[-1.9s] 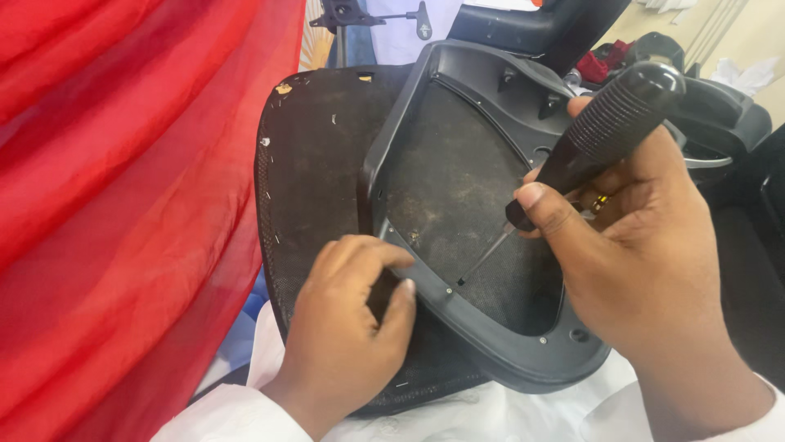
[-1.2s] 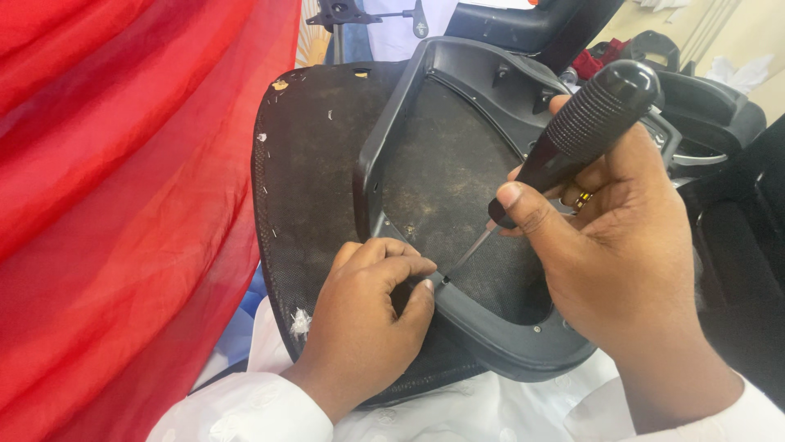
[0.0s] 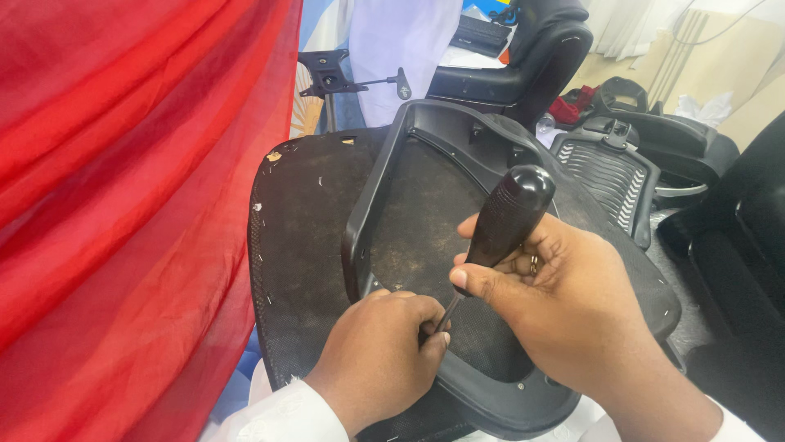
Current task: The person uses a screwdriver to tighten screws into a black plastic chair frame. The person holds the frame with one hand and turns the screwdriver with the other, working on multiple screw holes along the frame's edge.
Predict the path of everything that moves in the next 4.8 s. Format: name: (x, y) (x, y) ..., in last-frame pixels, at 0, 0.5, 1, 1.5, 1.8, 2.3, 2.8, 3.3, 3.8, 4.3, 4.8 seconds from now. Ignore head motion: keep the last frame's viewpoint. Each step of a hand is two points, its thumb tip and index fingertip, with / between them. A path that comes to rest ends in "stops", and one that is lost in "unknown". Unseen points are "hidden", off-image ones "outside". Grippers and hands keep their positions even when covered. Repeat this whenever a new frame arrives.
black-handled screwdriver: (491, 243) (482, 244) (459, 257) (486, 258) (482, 246) (484, 239) (481, 239) (473, 237) (479, 242) (483, 243) (477, 240)
right hand: (466, 278)/(469, 240) (446, 272)/(462, 244) (448, 302)/(442, 261) (452, 294)/(458, 251) (458, 287)/(457, 236) (465, 279)/(460, 224) (456, 281)/(454, 228) (457, 277)/(456, 234) (458, 288)/(454, 228) (462, 286)/(457, 238) (464, 287)/(456, 241)

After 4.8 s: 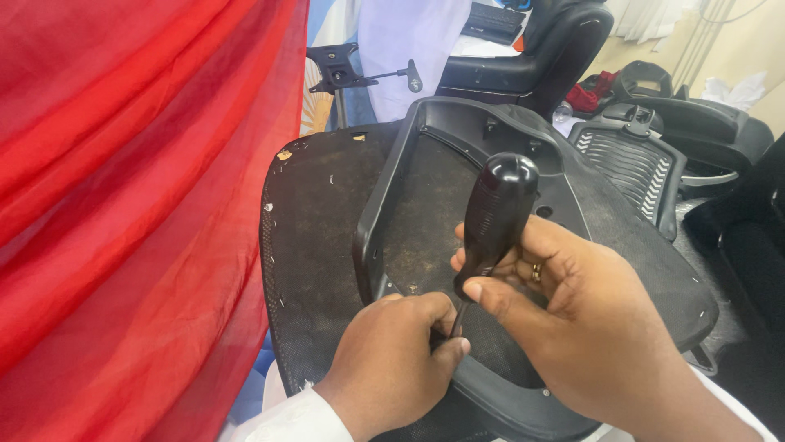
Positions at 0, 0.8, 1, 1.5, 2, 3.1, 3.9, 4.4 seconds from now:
black-handled screwdriver: (488, 239) (511, 249) (490, 243) (511, 250) (495, 246) (507, 249) (505, 242) (514, 249)
right hand: (475, 290)/(466, 240) (466, 295)/(471, 246) (456, 294)/(461, 234) (468, 295)/(480, 222) (461, 300)/(470, 229) (480, 296)/(489, 208) (479, 282)/(488, 210) (482, 291)/(497, 222)

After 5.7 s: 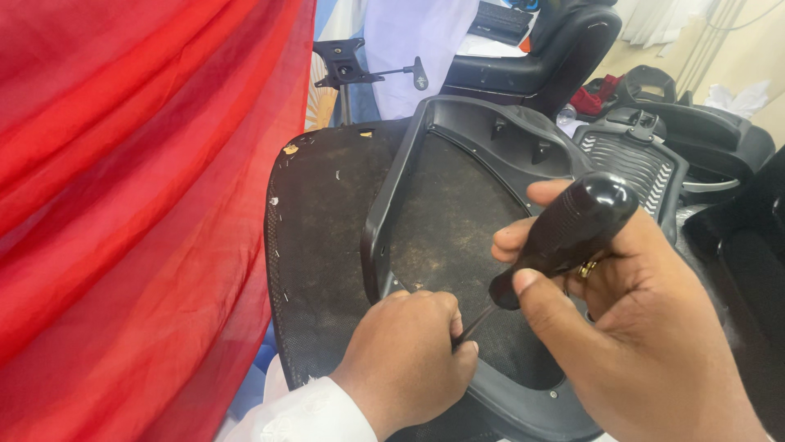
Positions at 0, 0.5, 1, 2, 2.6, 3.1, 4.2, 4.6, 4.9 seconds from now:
black-handled screwdriver: (546, 249) (675, 211) (644, 226) (623, 235) (614, 233) (602, 231) (571, 240) (606, 198) (519, 265)
left hand: (469, 349)/(450, 340) (446, 340)/(459, 342) (446, 329)/(447, 336) (434, 348)/(428, 355) (459, 354)/(445, 352) (457, 354)/(438, 349) (458, 303)/(446, 308) (427, 325)/(422, 318) (431, 315)/(420, 318)
right hand: (523, 283)/(531, 205) (675, 193)/(706, 163) (634, 221)/(646, 197) (615, 231)/(621, 202) (607, 229)/(612, 203) (592, 228)/(598, 203) (570, 233)/(568, 215) (620, 155)/(593, 161) (470, 231)/(474, 241)

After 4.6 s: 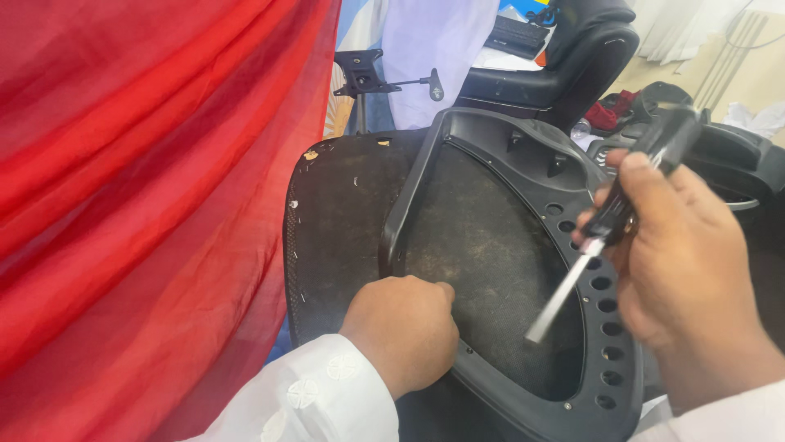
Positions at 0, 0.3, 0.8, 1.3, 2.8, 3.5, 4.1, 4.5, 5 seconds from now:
black-handled screwdriver: (619, 209) (531, 271) (488, 305) (475, 290) (457, 286) (460, 285) (453, 291) stops
black plastic chair frame: (508, 277) (509, 279) (499, 276) (491, 271) (504, 274) stops
left hand: (438, 326)/(433, 319) (443, 317)/(432, 319) (417, 317)/(406, 282) (402, 305)/(387, 289) (406, 288)/(392, 287) (407, 295)/(397, 293) (413, 299)/(400, 296) stops
right hand: (634, 167)/(607, 172) (484, 237)/(487, 247) (450, 276)/(448, 288) (440, 254)/(440, 262) (410, 276)/(421, 272) (410, 277)/(422, 268) (410, 280)/(416, 277) (414, 283)/(424, 270) (412, 285)/(422, 270)

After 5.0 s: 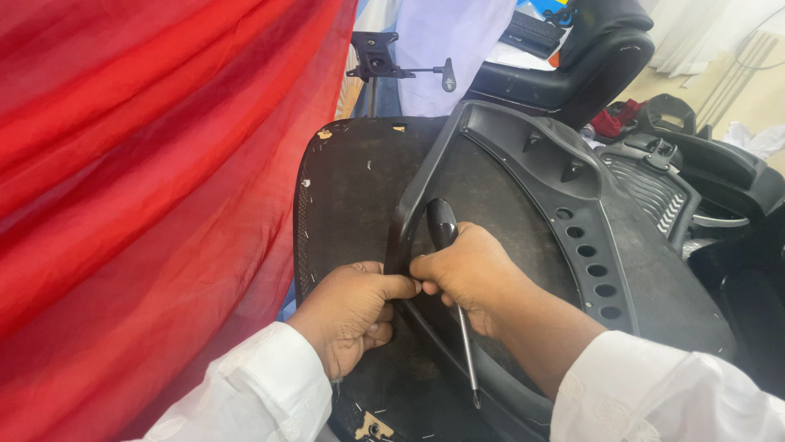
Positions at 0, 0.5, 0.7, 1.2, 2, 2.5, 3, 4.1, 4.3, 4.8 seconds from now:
black-handled screwdriver: (454, 277) (490, 259) (524, 262) (486, 279) (602, 300) (637, 241) (560, 199) (520, 227) (528, 226) (520, 239)
black plastic chair frame: (509, 268) (504, 266) (488, 261) (490, 257) (472, 244) (479, 231) (477, 236) (482, 237) (478, 243) (472, 239)
left hand: (413, 285)/(405, 280) (404, 273)/(400, 277) (385, 253)/(385, 259) (415, 240)/(455, 265) (538, 432)/(492, 373) (455, 338)/(431, 292) (478, 332)/(485, 322) (477, 361)/(459, 356) (470, 361)/(453, 358) (485, 360)/(434, 373)
right hand: (415, 271)/(426, 257) (454, 234)/(469, 227) (491, 230)/(494, 224) (451, 301)/(451, 246) (578, 288)/(563, 271) (613, 218)/(600, 200) (569, 176)/(546, 152) (476, 254)/(514, 230) (483, 255)/(514, 233) (485, 274)/(509, 244)

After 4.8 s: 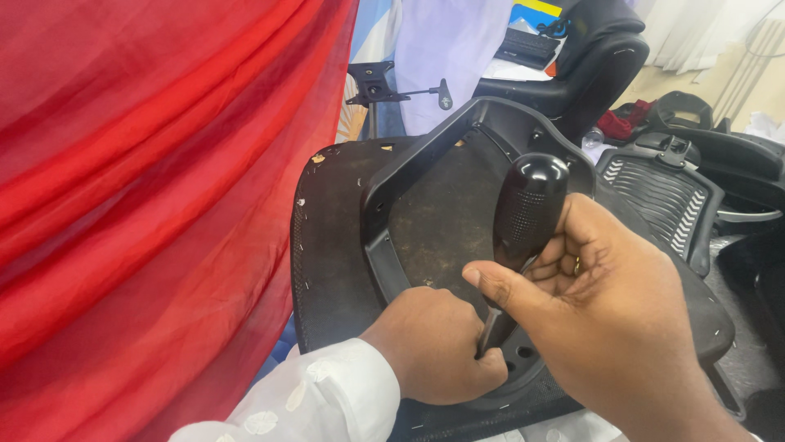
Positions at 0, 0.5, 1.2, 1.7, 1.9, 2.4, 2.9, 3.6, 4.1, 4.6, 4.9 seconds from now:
black-handled screwdriver: (516, 243) (531, 243) (521, 249) (510, 244) (522, 251) (532, 248) (534, 249) (536, 248) (532, 253) (531, 252) (522, 260)
black plastic chair frame: (477, 246) (480, 247) (483, 248) (479, 250) (480, 251) (484, 252) (482, 252) (483, 259) (483, 263) (482, 257) (481, 256)
left hand: (493, 359)/(447, 374) (482, 366)/(443, 377) (487, 366)/(443, 376) (495, 369)/(476, 357) (524, 385)/(464, 369) (538, 411)/(466, 372) (535, 412)/(480, 353) (532, 410)/(483, 370) (539, 383)/(454, 392) (505, 382)/(465, 369) (521, 392)/(456, 375)
right hand: (486, 278)/(507, 249) (513, 281)/(524, 208) (491, 280)/(545, 160) (475, 293)/(531, 159) (489, 289)/(538, 157) (491, 284)/(537, 170) (486, 290)/(539, 168) (501, 297)/(562, 165) (493, 293)/(554, 177) (489, 293)/(561, 177) (478, 304)/(549, 186)

